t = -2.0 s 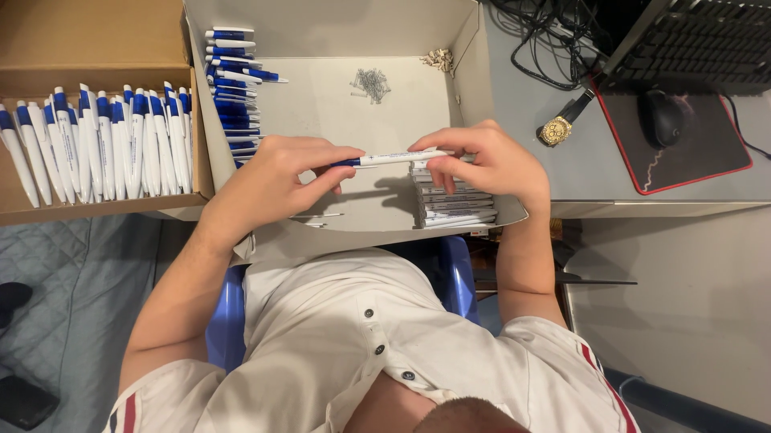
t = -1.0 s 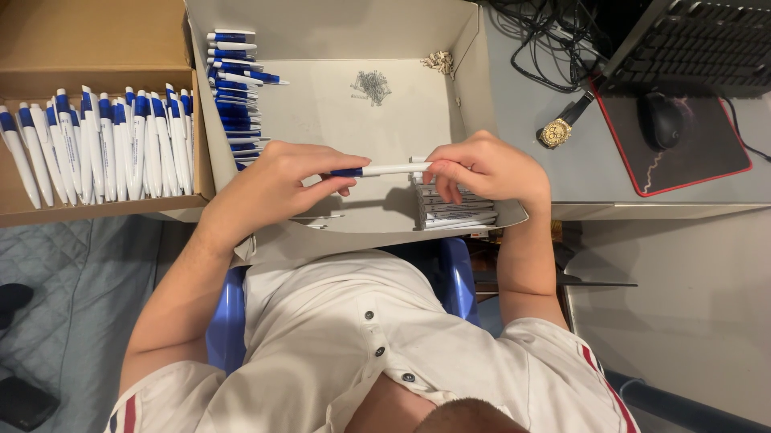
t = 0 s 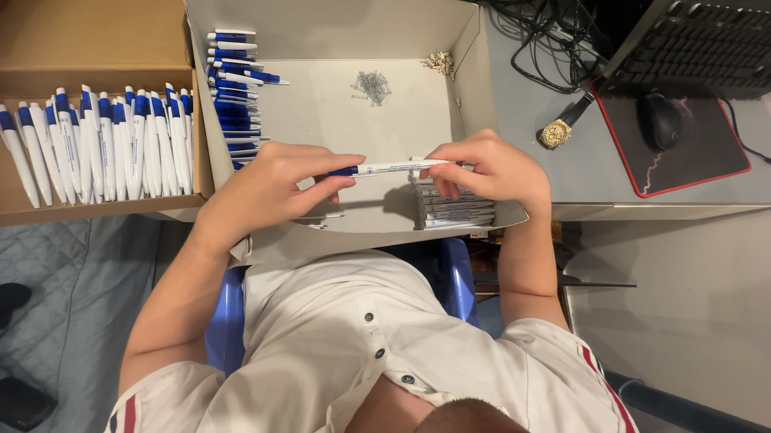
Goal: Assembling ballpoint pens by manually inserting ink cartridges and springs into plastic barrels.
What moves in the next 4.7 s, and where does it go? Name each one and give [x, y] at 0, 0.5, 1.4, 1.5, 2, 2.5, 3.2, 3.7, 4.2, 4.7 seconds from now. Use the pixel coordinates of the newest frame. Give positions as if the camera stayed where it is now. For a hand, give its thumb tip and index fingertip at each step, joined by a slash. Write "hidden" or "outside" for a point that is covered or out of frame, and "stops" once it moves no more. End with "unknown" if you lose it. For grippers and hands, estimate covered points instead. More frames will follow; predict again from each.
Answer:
right hand: [430, 166]/[428, 184] [431, 163]/[440, 197] [434, 169]/[432, 165] [432, 170]/[430, 166] [434, 167]/[429, 169] [433, 158]/[430, 177] [434, 160]/[433, 176] [433, 166]/[434, 164] stops

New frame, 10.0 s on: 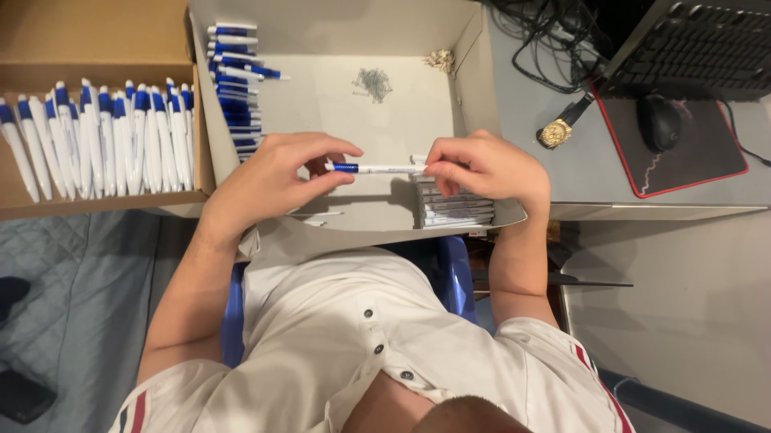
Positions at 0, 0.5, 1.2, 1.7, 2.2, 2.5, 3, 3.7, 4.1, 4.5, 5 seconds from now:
white and blue ballpoint pen: [388, 168] [388, 161] [389, 163] [370, 158] [93, 108] [52, 137] [80, 117] [110, 127] [73, 110] [20, 136] [38, 126]
left hand: [351, 177]/[365, 154] [346, 167]/[360, 160] [350, 171]/[361, 164] [335, 160]/[340, 146] [33, 114]/[43, 95] [6, 100]/[47, 118] [48, 75]/[53, 83] [91, 90]/[102, 76] [74, 92]/[36, 56] [20, 110]/[28, 135] [35, 122]/[31, 119]

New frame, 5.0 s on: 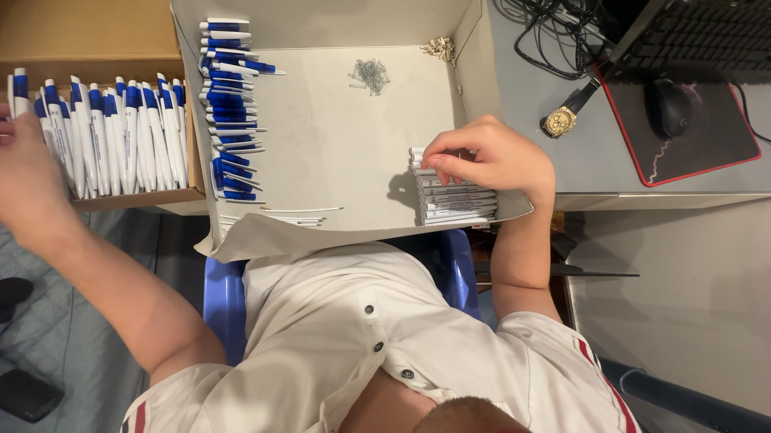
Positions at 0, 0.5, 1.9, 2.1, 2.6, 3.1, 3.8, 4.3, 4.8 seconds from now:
white and blue ballpoint pen: [27, 124] [45, 131] hidden hidden [50, 136] stops
left hand: [23, 120]/[18, 117] [42, 130]/[22, 121] [41, 110]/[52, 71] [123, 115]/[162, 90] [292, 165]/[299, 162] [301, 224]/[299, 218] [296, 222]/[296, 227] [307, 224]/[302, 227] [365, 186]/[361, 181]

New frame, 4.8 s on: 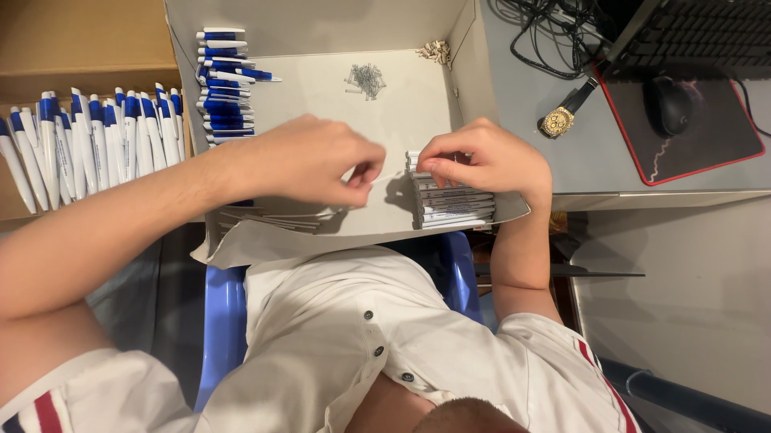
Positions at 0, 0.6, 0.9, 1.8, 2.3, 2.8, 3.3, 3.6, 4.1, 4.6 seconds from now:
thin white ink cartridge: [359, 178] [424, 141] [430, 134] [430, 142] [430, 139] [431, 139] [429, 139] [410, 136] [406, 151] [403, 162]
small metal spring: hidden hidden hidden hidden hidden hidden hidden hidden [388, 138] [393, 158]
left hand: [360, 191]/[357, 186] [422, 143]/[416, 136] [409, 118]/[427, 114] [340, 90]/[338, 91] [341, 88]/[342, 88] [339, 90]/[340, 89] [313, 73]/[326, 79] [339, 54]/[354, 55] [378, 137]/[366, 139] [359, 148]/[358, 160]
right hand: [428, 159]/[426, 176] [425, 171]/[426, 177] [424, 167]/[437, 182] [431, 165]/[440, 185] [430, 164]/[440, 185] [430, 163]/[432, 182] [430, 163]/[440, 184] [425, 166]/[438, 183] [422, 173]/[434, 185] [421, 179]/[425, 188]

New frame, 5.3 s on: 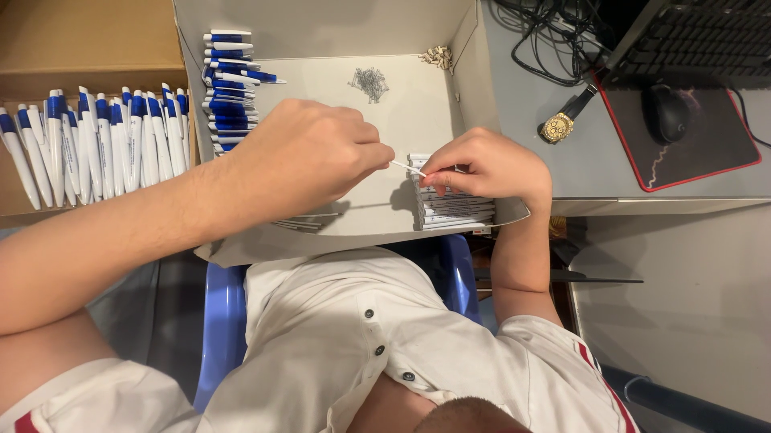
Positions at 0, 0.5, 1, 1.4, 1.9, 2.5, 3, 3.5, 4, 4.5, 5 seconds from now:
thin white ink cartridge: [401, 165] [411, 173] [422, 184] [351, 168] [307, 183] [307, 182] [303, 183] [310, 176] [316, 160] [316, 152] [308, 147]
small metal spring: [390, 161] hidden hidden hidden [331, 179] [331, 178] [328, 179] [336, 171] [338, 155] [336, 148] [330, 145]
white plastic pen barrel: hidden hidden hidden [437, 159] [432, 159] [427, 144] hidden hidden hidden [440, 132] [421, 109]
left hand: [341, 151]/[350, 165] [367, 164]/[371, 177] [416, 181]/[416, 184] [346, 172]/[346, 174] [315, 181]/[311, 185] [314, 182]/[317, 186] [312, 182]/[315, 188] [322, 179]/[326, 181] [324, 161]/[328, 166] [324, 153]/[323, 160] [314, 152]/[316, 157]
right hand: [425, 181]/[425, 189] [425, 182]/[423, 187] [423, 185]/[424, 185] [419, 171]/[417, 166] [427, 169]/[420, 160] [430, 155]/[426, 147] [438, 148]/[431, 135] [436, 141]/[430, 126] [433, 141]/[430, 137] [429, 111]/[442, 114] [435, 123]/[423, 104]

